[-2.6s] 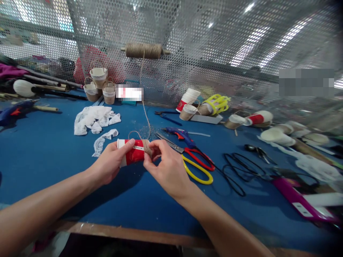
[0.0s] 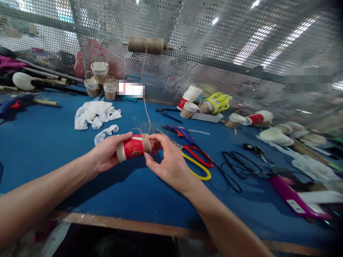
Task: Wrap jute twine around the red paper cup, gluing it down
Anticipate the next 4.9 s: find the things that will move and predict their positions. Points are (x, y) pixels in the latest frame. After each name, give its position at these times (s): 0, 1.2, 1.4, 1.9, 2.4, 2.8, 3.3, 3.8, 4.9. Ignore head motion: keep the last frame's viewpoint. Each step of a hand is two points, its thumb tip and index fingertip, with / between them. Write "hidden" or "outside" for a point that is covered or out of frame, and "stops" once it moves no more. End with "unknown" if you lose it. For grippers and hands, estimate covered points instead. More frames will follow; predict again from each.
red paper cup: (134, 147) (140, 144) (134, 143) (134, 146) (134, 143) (135, 148) stops
blue hot glue gun: (181, 132) (181, 132) (181, 132) (181, 132) (181, 132) (181, 132) (181, 132) (181, 132) (194, 122)
left hand: (134, 134)/(139, 137) (139, 153)/(142, 149) (137, 137)/(139, 138) (132, 135)/(139, 136) (138, 136)/(141, 138) (142, 142)/(143, 144) (138, 141)/(137, 144) stops
right hand: (148, 154)/(147, 139) (164, 131)/(161, 141) (158, 134)/(156, 141) (140, 154)/(148, 148) (147, 146)/(151, 148) (151, 145)/(154, 152) (147, 153)/(151, 160) (145, 151)/(149, 159) (184, 134)/(188, 136)

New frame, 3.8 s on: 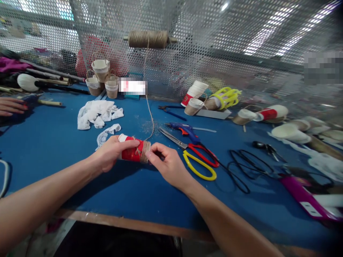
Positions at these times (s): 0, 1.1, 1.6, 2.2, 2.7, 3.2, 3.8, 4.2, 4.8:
red paper cup: (135, 150) (136, 148) (134, 144) (133, 141) stops
blue hot glue gun: (186, 130) (199, 120) (180, 155) (177, 158) (177, 160) (181, 157) stops
jute twine strand: (153, 128) (154, 125) (153, 123) (152, 121) stops
right hand: (148, 151)/(151, 159) (188, 133)/(192, 135) (169, 159)/(167, 160) (168, 161)/(169, 166) (169, 163)/(171, 168) (172, 160)/(168, 163) (174, 158)/(170, 162) (171, 162)/(172, 167) (173, 162)/(173, 165)

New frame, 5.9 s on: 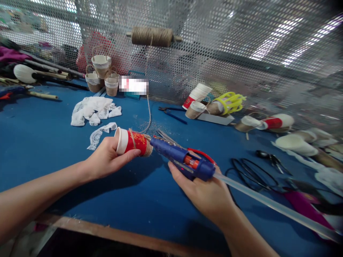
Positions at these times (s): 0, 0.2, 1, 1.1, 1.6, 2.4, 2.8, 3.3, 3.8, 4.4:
red paper cup: (134, 143) (132, 141) (129, 137) (129, 137) (127, 137) (130, 142) (142, 162) (143, 168) (139, 162) (141, 164)
blue hot glue gun: (185, 159) (185, 160) (183, 163) (181, 164) (187, 158) (188, 130) (189, 135) stops
jute twine strand: (150, 121) (150, 120) (150, 118) (149, 118) (149, 119) (150, 119) (149, 127) (139, 134) (159, 124) (157, 121)
left hand: (139, 151)/(145, 150) (137, 148)/(140, 149) (134, 134)/(135, 136) (134, 134)/(135, 135) (134, 131)/(135, 132) (136, 141)/(136, 144) (144, 176)/(139, 180) (146, 179)/(133, 183) (146, 160)/(144, 162) (147, 165)/(145, 166)
right hand: (173, 162)/(170, 165) (172, 162)/(171, 167) (171, 168)/(168, 172) (170, 169)/(168, 172) (169, 166)/(171, 168) (183, 129)/(190, 137) (149, 129)/(140, 155) (142, 151)/(143, 151) (158, 141)/(159, 142) (156, 136)/(157, 140)

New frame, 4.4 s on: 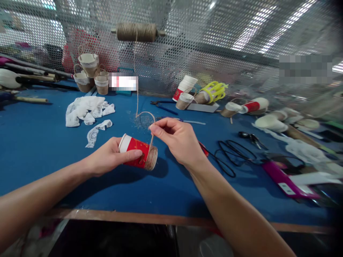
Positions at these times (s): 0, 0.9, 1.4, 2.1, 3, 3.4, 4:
red paper cup: (138, 153) (138, 151) (129, 139) (130, 140) (135, 142) (128, 144) (127, 142)
jute twine strand: (149, 114) (144, 121) (134, 116) stops
left hand: (144, 153)/(143, 154) (143, 155)/(144, 156) (135, 132)/(137, 134) (136, 134)/(139, 135) (141, 147)/(141, 145) (134, 131)/(135, 138) (133, 135)/(130, 140)
right hand: (149, 127)/(151, 130) (146, 133)/(147, 137) (150, 132)/(149, 131) (143, 146)/(145, 137) (151, 134)/(153, 135) (144, 147)/(142, 141) (188, 115)/(187, 115)

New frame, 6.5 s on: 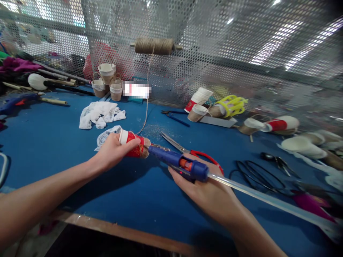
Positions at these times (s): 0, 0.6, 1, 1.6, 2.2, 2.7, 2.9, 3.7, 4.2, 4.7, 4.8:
blue hot glue gun: (181, 163) (182, 162) (180, 165) (182, 166) (193, 158) (193, 159) (193, 161) (184, 167) (189, 164) (193, 160) (193, 159)
right hand: (171, 166)/(174, 172) (173, 166)/(175, 168) (173, 168)/(176, 175) (174, 169)/(178, 176) (182, 161)/(178, 166) (183, 162)/(179, 168) (183, 162)/(180, 171) (175, 171)/(177, 176) (179, 166)/(178, 174) (184, 161)/(178, 166) (184, 161)/(178, 165)

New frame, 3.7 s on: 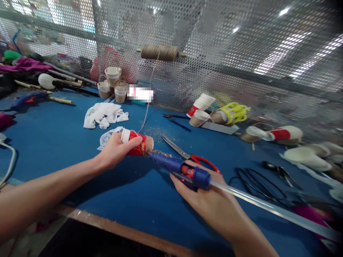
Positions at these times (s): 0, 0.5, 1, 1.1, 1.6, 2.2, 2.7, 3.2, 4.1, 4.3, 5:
red paper cup: (137, 143) (139, 145) (140, 147) (140, 147) (141, 144) (139, 143) (140, 145) (141, 147) (143, 154) (145, 161) (144, 160)
blue hot glue gun: (183, 169) (188, 166) (193, 162) (192, 161) (195, 162) (191, 166) (196, 160) (201, 144) (193, 138) stops
jute twine strand: (144, 122) (144, 123) (144, 123) (144, 123) (145, 121) (144, 121) (145, 121) (146, 122) (146, 125) (147, 128) (142, 134)
left hand: (142, 138)/(139, 144) (144, 143)/(143, 148) (145, 150)/(139, 159) (145, 151)/(138, 160) (145, 151)/(148, 153) (143, 145)/(138, 155) (144, 149)/(145, 154) (144, 154)/(133, 161) (146, 166)/(143, 170) (148, 173)/(147, 175) (148, 170)/(140, 175)
right hand: (175, 173)/(176, 178) (178, 168)/(177, 176) (183, 163)/(177, 168) (184, 163)/(177, 167) (184, 165)/(179, 174) (183, 169)/(178, 177) (183, 168)/(178, 176) (183, 155)/(186, 160) (160, 130)/(154, 147) (143, 134)/(132, 151) (144, 144)/(144, 148)

